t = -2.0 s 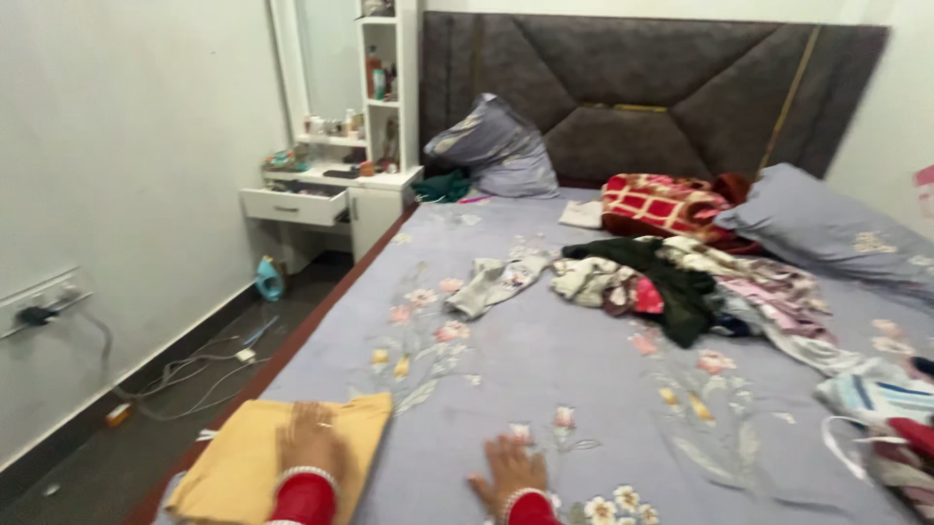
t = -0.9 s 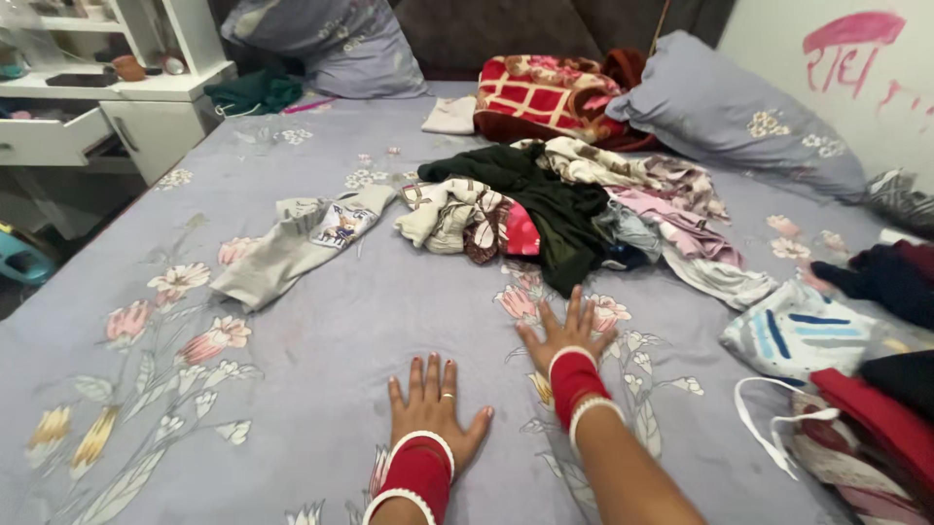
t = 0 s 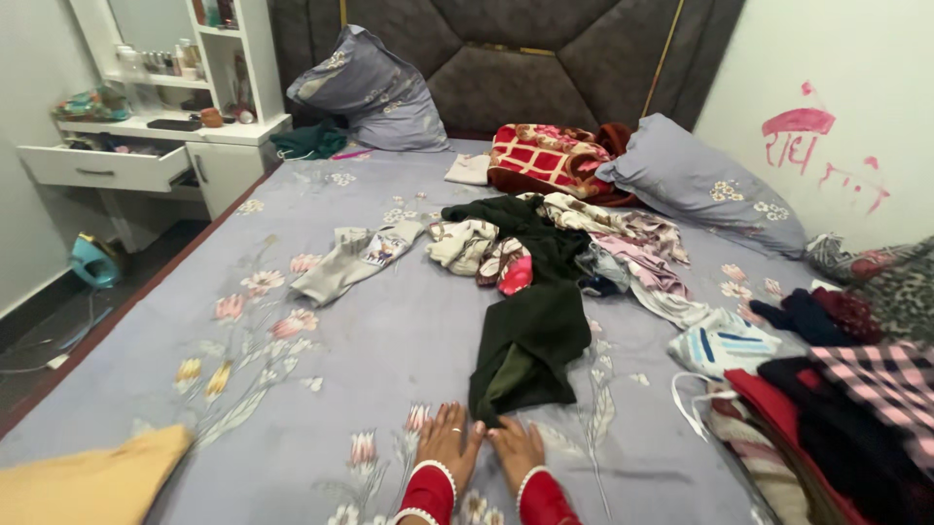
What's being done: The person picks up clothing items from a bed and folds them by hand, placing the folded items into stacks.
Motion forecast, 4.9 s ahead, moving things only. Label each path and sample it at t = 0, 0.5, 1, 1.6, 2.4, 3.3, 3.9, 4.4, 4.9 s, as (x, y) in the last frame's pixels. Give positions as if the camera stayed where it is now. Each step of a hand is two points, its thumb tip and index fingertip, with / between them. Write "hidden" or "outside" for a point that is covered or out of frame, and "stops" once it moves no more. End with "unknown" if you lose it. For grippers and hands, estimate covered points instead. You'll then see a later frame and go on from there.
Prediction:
dark green top: (531, 347) (490, 498) outside outside outside (512, 520) (480, 334) (459, 400) outside
left hand: (480, 427)/(457, 403) outside/(424, 485) outside/(214, 486) outside/(272, 511) (320, 364)/(341, 362) (188, 260)/(186, 296) (240, 120)/(245, 145) (291, 376)/(300, 374) outside
right hand: (494, 434)/(486, 434) outside outside/(474, 493) (495, 453)/(496, 450) outside/(414, 458) (827, 242)/(807, 219) (718, 178)/(714, 161) (647, 430)/(634, 413) outside

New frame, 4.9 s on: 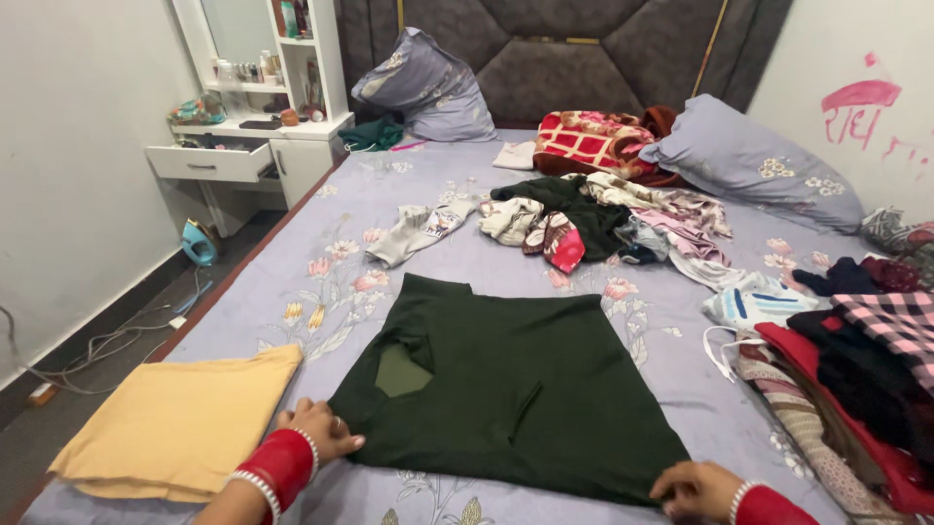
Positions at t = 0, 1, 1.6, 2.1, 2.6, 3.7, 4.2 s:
dark green top: (504, 386) (508, 398) (506, 410) (515, 430) (538, 428) (540, 434) (539, 422)
left hand: (362, 440)/(347, 434) (412, 474)/(420, 475) (376, 442)/(354, 450) (353, 470)/(328, 464) (360, 412)/(332, 407) (354, 438)/(357, 427) (360, 438)/(358, 437)
right hand: (667, 504)/(656, 488) (564, 444)/(579, 409) (649, 439)/(664, 408) (665, 467)/(665, 427) (437, 432)/(453, 393) (391, 455)/(384, 444) (405, 513)/(412, 470)

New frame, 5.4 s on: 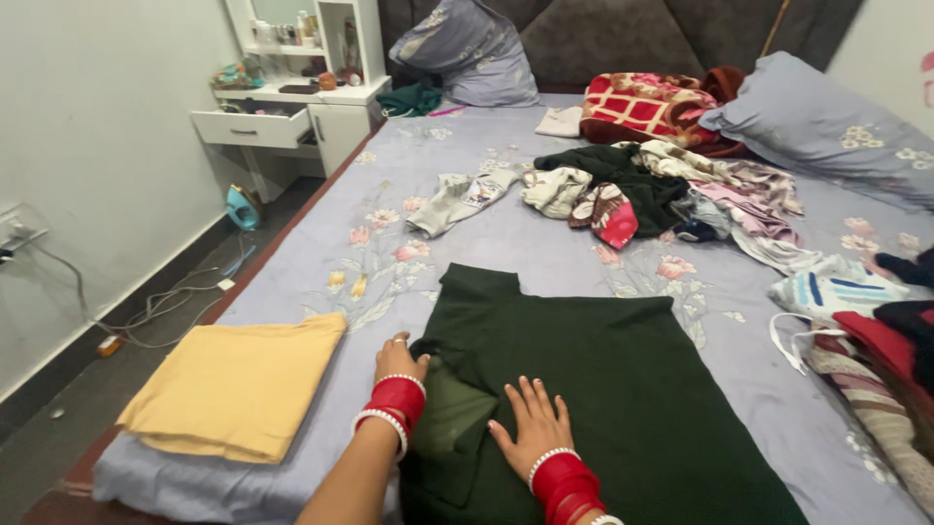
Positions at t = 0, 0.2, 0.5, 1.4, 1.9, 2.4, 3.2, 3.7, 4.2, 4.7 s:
dark green top: (584, 401) (579, 407) (579, 413) (579, 412) (583, 412) (580, 408) (577, 407) (554, 398) stops
left hand: (423, 357)/(406, 335) (412, 345)/(408, 335) (392, 354)/(398, 345) (436, 461)/(428, 434) (432, 423)/(421, 417) (445, 374)/(459, 353) (436, 399)/(448, 374) (511, 429)/(493, 387) (512, 389)/(495, 356) (511, 386)/(498, 346)
right hand: (493, 425)/(513, 385) (491, 423)/(511, 383) (489, 422)/(508, 381) (489, 426)/(508, 384) (489, 425)/(509, 386) (490, 423)/(505, 384) (489, 425)/(502, 385) (678, 435)/(697, 402) (614, 384)/(627, 360) (533, 371)/(534, 338)

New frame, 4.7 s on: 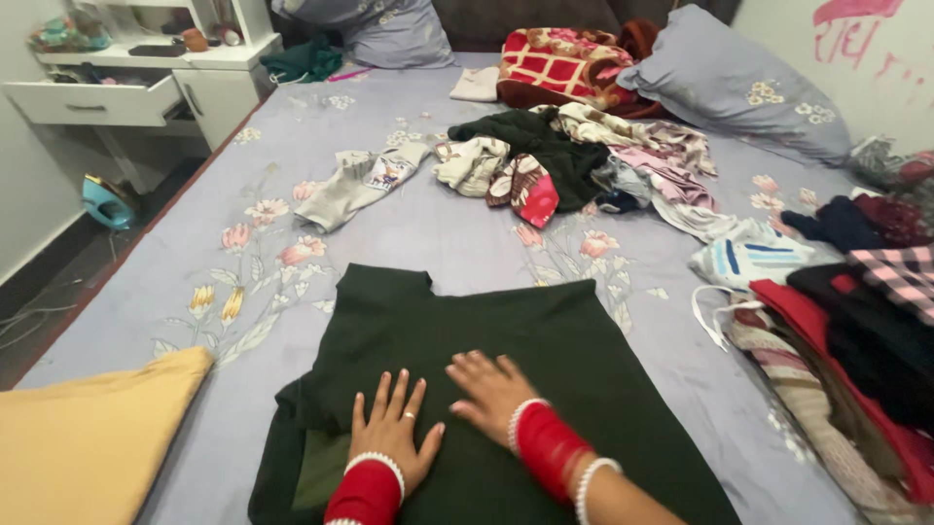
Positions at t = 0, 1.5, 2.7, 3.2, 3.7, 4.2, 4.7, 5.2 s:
dark green top: (482, 401) (464, 400) (419, 304) (411, 133) (457, 317) (482, 426) (474, 442) (477, 437)
left hand: (437, 428)/(419, 377) (328, 361)/(301, 358) (111, 100)/(102, 112) outside (292, 384)/(287, 377) outside (331, 432)/(313, 411) (355, 413)/(323, 393)
right hand: (464, 401)/(464, 359) (548, 329)/(576, 305) (710, 151)/(680, 144) (665, 59)/(659, 62) (624, 355)/(622, 348) (696, 500)/(684, 475) (640, 482)/(630, 451) (616, 473)/(623, 452)

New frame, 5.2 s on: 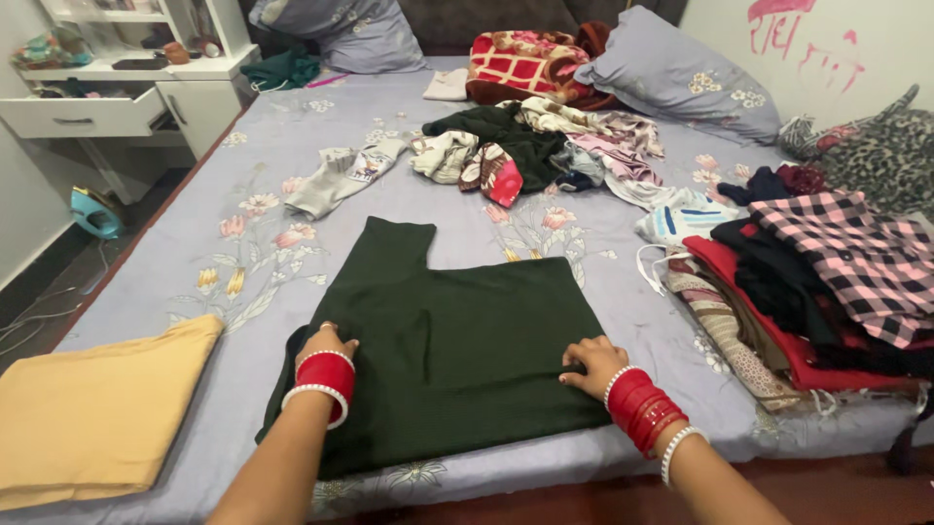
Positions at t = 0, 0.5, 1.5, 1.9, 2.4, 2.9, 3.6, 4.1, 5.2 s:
left hand: (354, 340)/(327, 327) (343, 311)/(326, 293) (409, 395)/(385, 357) (356, 399)/(325, 373) (357, 390)/(325, 366) (355, 393)/(317, 364) (331, 424)/(323, 395) (322, 450)/(313, 431) (443, 384)/(430, 346)
right hand: (563, 380)/(569, 365) (560, 354)/(559, 344) (435, 407)/(442, 363) (492, 388)/(503, 350) (402, 310)/(395, 288) (411, 295)/(406, 283) (475, 396)/(499, 360) (496, 347)/(482, 319) (433, 390)/(433, 347)

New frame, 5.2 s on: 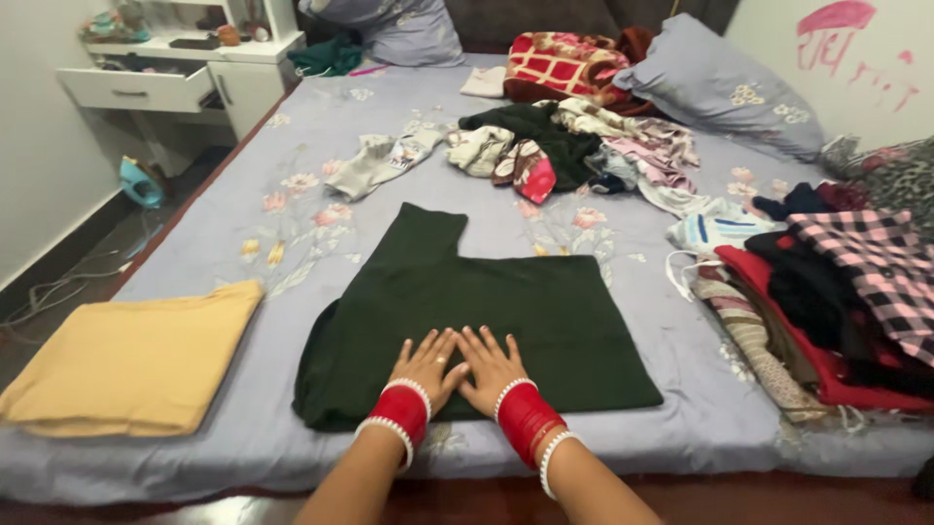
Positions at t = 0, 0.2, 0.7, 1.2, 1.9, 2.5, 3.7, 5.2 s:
dark green top: (474, 332) (474, 332) (474, 332) (474, 332) (474, 378) (470, 345) (464, 361) (469, 401)
left hand: (472, 371)/(460, 335) (464, 378)/(446, 339) (466, 381)/(443, 337) (351, 433)/(383, 388) (375, 451)/(384, 406) (392, 314)/(348, 294) (348, 293)/(362, 275) (420, 366)/(397, 338)
right hand: (460, 378)/(462, 336) (490, 358)/(499, 325) (583, 369)/(590, 334) (619, 422)/(597, 376) (601, 423)/(596, 379) (556, 318)/(567, 293) (596, 326)/(589, 314) (586, 351)/(602, 326)

